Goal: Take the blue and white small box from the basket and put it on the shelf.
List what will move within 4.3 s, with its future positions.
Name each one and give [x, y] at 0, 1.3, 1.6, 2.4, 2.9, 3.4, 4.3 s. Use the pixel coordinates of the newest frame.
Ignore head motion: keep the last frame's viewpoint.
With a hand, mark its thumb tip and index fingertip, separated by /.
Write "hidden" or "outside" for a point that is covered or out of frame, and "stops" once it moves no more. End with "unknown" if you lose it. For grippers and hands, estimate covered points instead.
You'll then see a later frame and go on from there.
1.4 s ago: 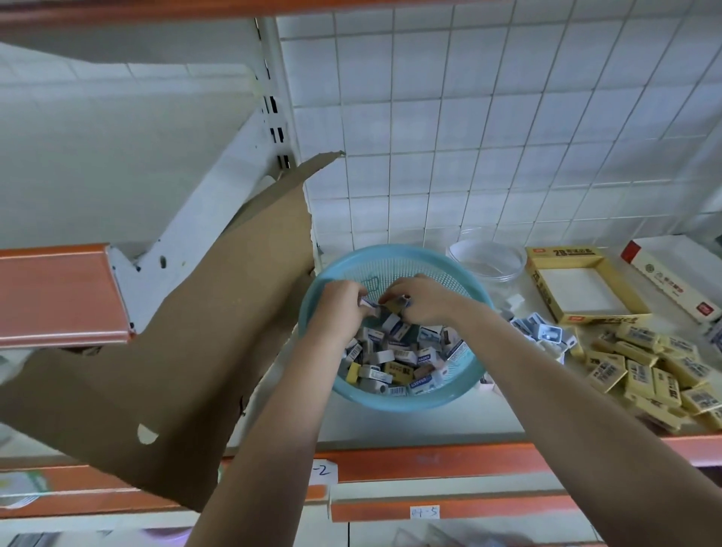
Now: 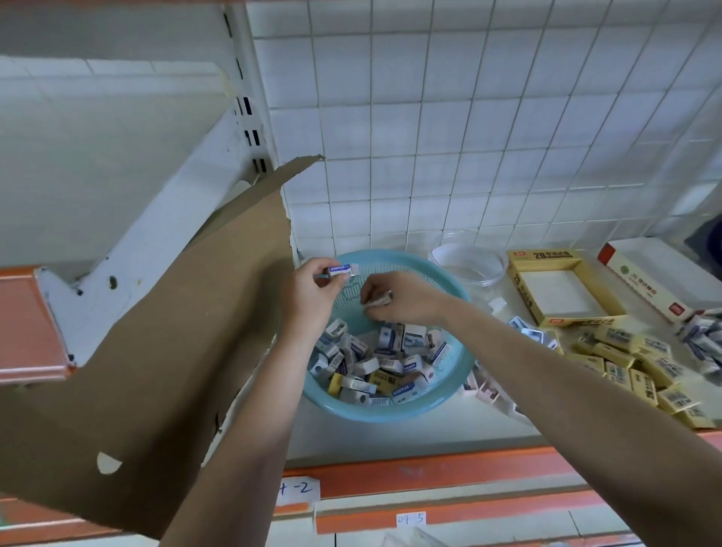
blue and white small box: [340, 271] outside outside hidden hidden hidden hidden
blue and white small box: [379, 301] outside outside hidden hidden hidden hidden
yellow small box: hidden hidden hidden hidden [426, 341] [378, 317] [345, 271]
left hand: [346, 274]/[341, 263] outside outside [612, 307]/[623, 285] [377, 310]/[379, 288] [371, 341]/[381, 316] [360, 329]/[365, 305]
right hand: [369, 309]/[363, 301] outside outside [662, 298]/[647, 267] [467, 293]/[448, 271] [404, 314]/[379, 301] [398, 320]/[388, 319]

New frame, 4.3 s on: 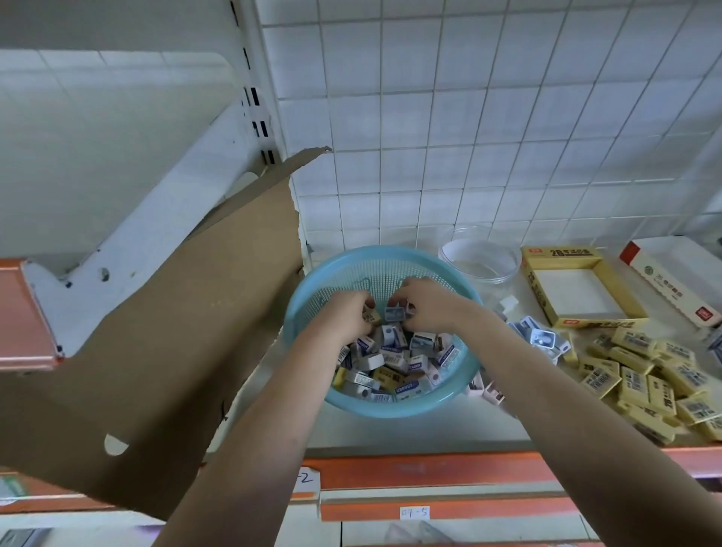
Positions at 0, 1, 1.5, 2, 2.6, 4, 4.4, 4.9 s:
yellow small box: [353, 265] [408, 256] [517, 272] [651, 328] hidden hidden hidden hidden
light blue pencil sharpener: [396, 312] [462, 260] hidden hidden hidden hidden hidden hidden
left hand: [367, 323]/[372, 299] [420, 263]/[419, 242] [522, 289]/[535, 266] [645, 341]/[624, 269] outside/[640, 350] [663, 388]/[610, 332] [661, 395]/[623, 334] [374, 339]/[362, 312]
right hand: [405, 316]/[395, 315] [474, 271]/[462, 252] [566, 319]/[544, 295] [663, 341]/[650, 317] [669, 388]/[654, 345] [672, 370]/[655, 334] [663, 314]/[635, 292] [465, 314]/[440, 289]

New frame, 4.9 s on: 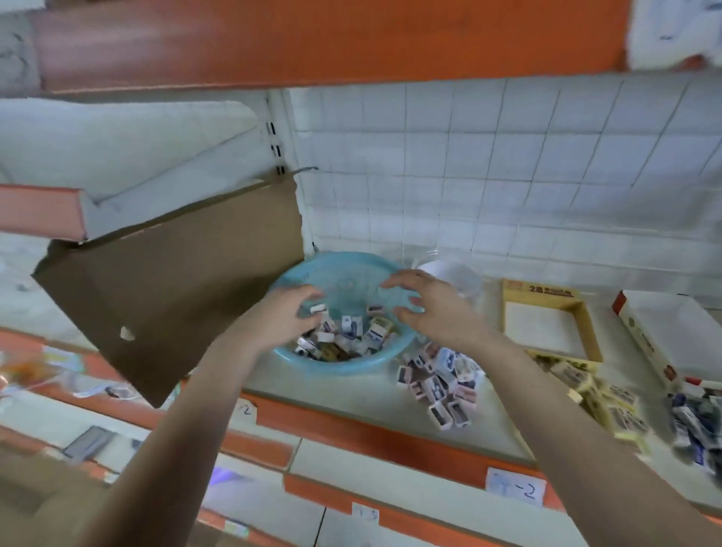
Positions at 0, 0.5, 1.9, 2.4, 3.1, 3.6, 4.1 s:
light blue pencil sharpener: hidden hidden [366, 274] [403, 280] [499, 298] [465, 315] hidden
pale pink pencil sharpener: hidden hidden hidden [378, 330] [444, 287] hidden hidden
left hand: [321, 316]/[322, 296] [315, 308]/[335, 302] [342, 310]/[353, 304] [370, 333]/[389, 325] [444, 303]/[462, 291] [433, 296]/[452, 285] [352, 308]/[369, 295]
right hand: [390, 308]/[376, 285] [343, 322]/[334, 308] [365, 279]/[362, 266] [401, 286]/[397, 274] [492, 307]/[490, 283] [473, 312]/[474, 286] [395, 285]/[388, 270]

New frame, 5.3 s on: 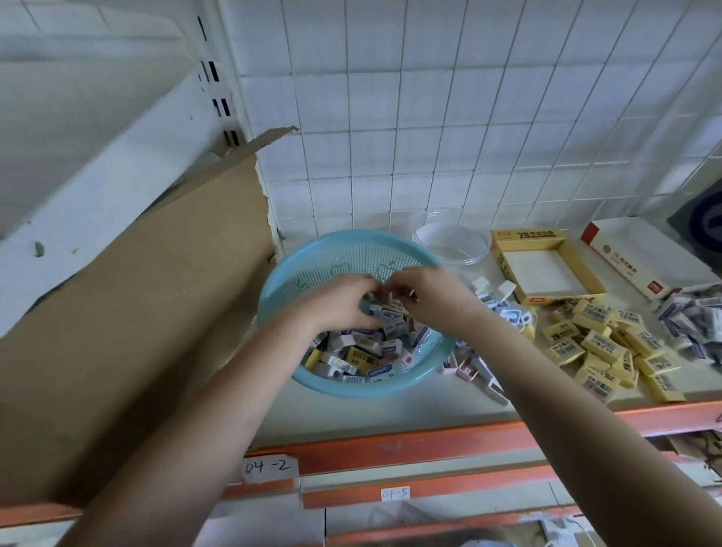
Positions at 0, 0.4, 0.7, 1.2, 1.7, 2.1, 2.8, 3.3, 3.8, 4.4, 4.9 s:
white pencil sharpener: hidden [377, 296] [356, 279] [374, 263] [474, 270] hidden hidden hidden hidden hidden hidden
light blue pencil sharpener: hidden hidden [381, 311] [396, 272] [527, 274] hidden hidden hidden hidden hidden hidden
pale pink pencil sharpener: hidden hidden hidden hidden hidden hidden [376, 296] [383, 292] [381, 268] [407, 261] [449, 262]
left hand: [387, 325]/[387, 302] [369, 304]/[372, 291] [360, 283]/[369, 270] [371, 262]/[384, 256] [473, 276]/[486, 264] [454, 278]/[467, 261] [349, 315]/[355, 292] [359, 322]/[366, 306] [366, 329]/[364, 317] [375, 304]/[383, 296] [397, 325]/[411, 319]
right hand: [403, 290]/[386, 294] [402, 286]/[384, 282] [394, 317]/[363, 291] [399, 284]/[395, 259] [519, 292]/[513, 260] [508, 291]/[498, 262] [395, 288]/[371, 271] [380, 290]/[369, 288] [381, 271]/[370, 262] [404, 264]/[393, 259] [445, 262]/[432, 260]

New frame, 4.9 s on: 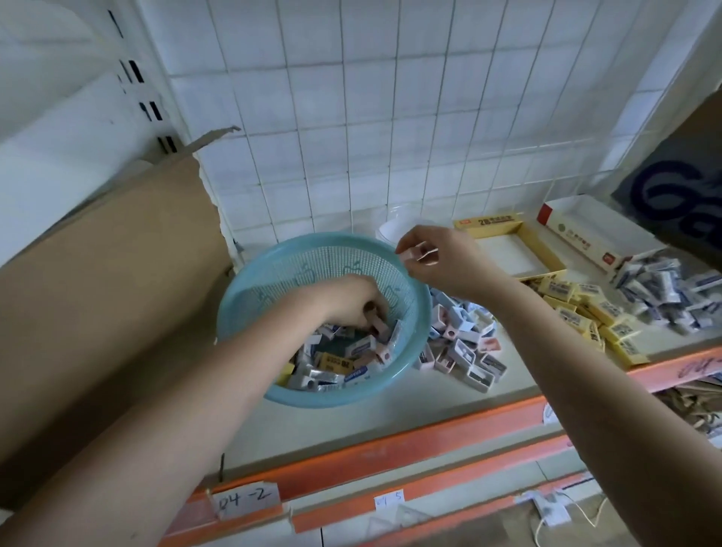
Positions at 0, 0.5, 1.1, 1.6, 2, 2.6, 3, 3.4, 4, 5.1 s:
pale pink pencil sharpener: [414, 254] [496, 254] hidden hidden hidden hidden hidden hidden hidden hidden
pale pink pencil sharpener: [376, 319] [430, 247] hidden hidden hidden hidden hidden hidden hidden hidden
blue and white small box: hidden hidden hidden hidden hidden [340, 305] [374, 271] [420, 264] [671, 253] [708, 293]
blue and white small box: hidden hidden hidden hidden hidden hidden hidden [340, 318] [542, 243] [685, 289]
left hand: [370, 325]/[384, 317] [444, 267]/[446, 250] [432, 286]/[444, 276] [352, 308]/[360, 297] [312, 338]/[316, 314] [307, 332]/[313, 309] [324, 324]/[333, 295] [343, 328]/[349, 312] [545, 261]/[561, 240] [705, 304]/[683, 280]
right hand: [410, 255]/[397, 254] [493, 251]/[488, 244] [478, 267]/[473, 254] [422, 245]/[409, 237] [363, 287]/[340, 274] [335, 308]/[328, 300] [365, 278]/[357, 267] [421, 274]/[414, 261] [665, 257]/[652, 242] outside/[707, 276]

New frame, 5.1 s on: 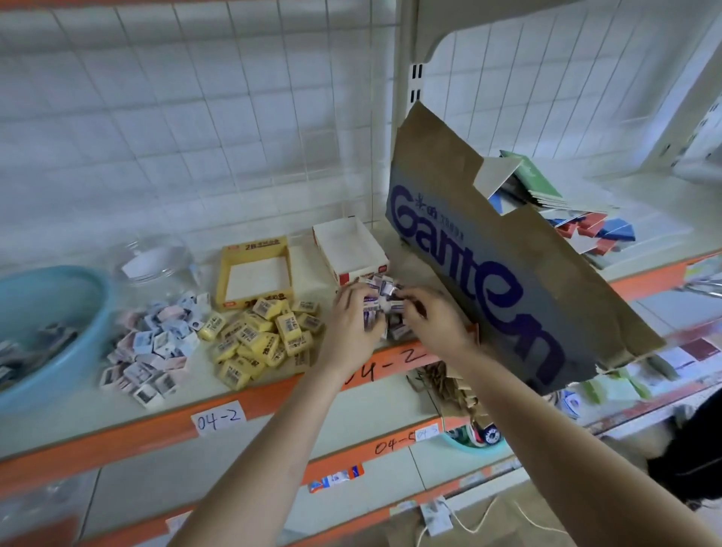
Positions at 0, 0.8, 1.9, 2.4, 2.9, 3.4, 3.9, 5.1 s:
blue and white small box: hidden hidden hidden hidden hidden [8, 358] [4, 322] [329, 274]
blue and white small box: hidden hidden hidden hidden hidden [57, 340] [43, 299] [393, 291]
left hand: [382, 315]/[373, 294] [374, 295]/[374, 280] [365, 285]/[358, 264] [132, 286]/[126, 256] outside [5, 358]/[15, 345] [8, 328]/[16, 322] [327, 280]/[342, 265]
right hand: [407, 302]/[398, 289] [401, 290]/[390, 274] [379, 273]/[376, 248] [215, 272]/[214, 254] [29, 301]/[15, 282] [58, 344]/[50, 342] [21, 303]/[39, 293] [381, 290]/[393, 279]

